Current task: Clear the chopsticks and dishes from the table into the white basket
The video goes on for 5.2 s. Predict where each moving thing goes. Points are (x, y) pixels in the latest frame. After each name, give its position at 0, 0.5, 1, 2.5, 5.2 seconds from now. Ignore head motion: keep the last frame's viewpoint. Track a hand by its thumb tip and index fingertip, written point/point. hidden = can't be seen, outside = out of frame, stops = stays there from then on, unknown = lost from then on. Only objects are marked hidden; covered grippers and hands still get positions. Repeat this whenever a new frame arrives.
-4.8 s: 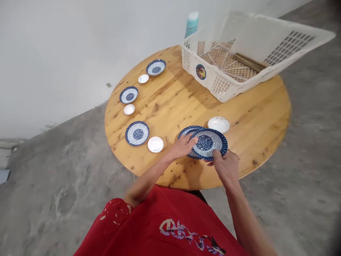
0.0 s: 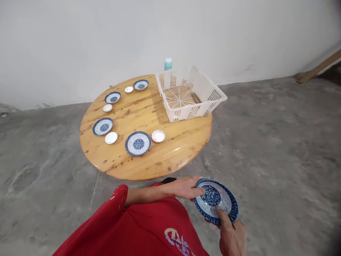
stack of blue patterned bowls: (215, 201) (222, 147) (213, 95) (171, 93) (178, 82)
left hand: (207, 193)/(205, 181) (212, 136)/(206, 135) (200, 84)/(196, 89) (168, 89)/(167, 92) (176, 154)/(176, 155)

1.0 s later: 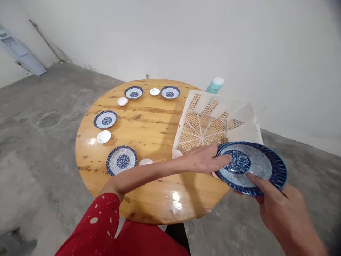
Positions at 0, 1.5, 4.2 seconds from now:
stack of blue patterned bowls: (248, 167) (199, 116) (206, 122)
left hand: (232, 157)/(223, 154) (197, 113)/(194, 115) (144, 211)/(146, 208)
right hand: (244, 168)/(244, 169) (204, 117)/(202, 117) unknown

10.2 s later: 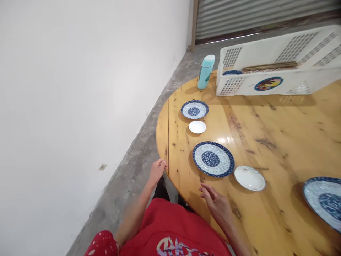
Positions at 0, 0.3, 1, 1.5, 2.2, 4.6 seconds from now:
blue patterned plate: (194, 110) (194, 110) (196, 110) (194, 106) (215, 151) (196, 172)
left hand: (164, 162)/(167, 164) (173, 134)/(174, 136) (186, 112)/(186, 115) (185, 110)/(186, 111) (198, 141)/(196, 144) (191, 154)/(191, 158)
right hand: (203, 189)/(199, 186) (201, 186)/(200, 186) (188, 179)/(190, 184) (189, 178)/(190, 181) (220, 161)/(216, 166) unknown

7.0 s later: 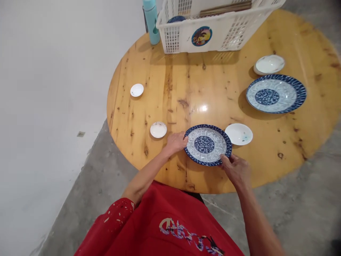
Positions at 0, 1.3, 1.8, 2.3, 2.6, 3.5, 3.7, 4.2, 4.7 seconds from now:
blue patterned plate: (207, 145) (202, 145) (225, 171) (268, 183) (340, 184) outside (325, 98) (290, 88) (281, 92)
left hand: (186, 137)/(185, 139) (190, 138)/(186, 142) (204, 156)/(202, 160) (243, 163)/(239, 167) (295, 165)/(289, 170) (312, 116)/(306, 127) (287, 100)/(283, 110) (261, 99)/(256, 103) (258, 101)/(252, 106)
right hand: (221, 155)/(222, 162) (221, 151)/(222, 158) (245, 183)/(240, 190) (292, 200)/(275, 203) outside outside outside (318, 80)/(323, 88) (306, 84)/(300, 87)

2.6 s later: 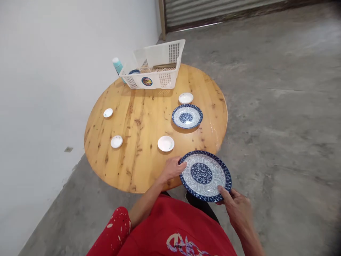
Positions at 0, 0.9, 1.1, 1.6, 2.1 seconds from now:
blue patterned plate: (205, 176) (212, 134) (201, 121) (192, 115) (190, 117)
left hand: (184, 164)/(183, 168) (192, 132)/(191, 139) (183, 122)/(183, 129) (177, 121)/(178, 124) (177, 122)/(177, 126)
right hand: (218, 186)/(218, 196) (226, 134)/(231, 143) (213, 121)/(218, 127) (202, 111)/(208, 116) (201, 113)/(203, 114)

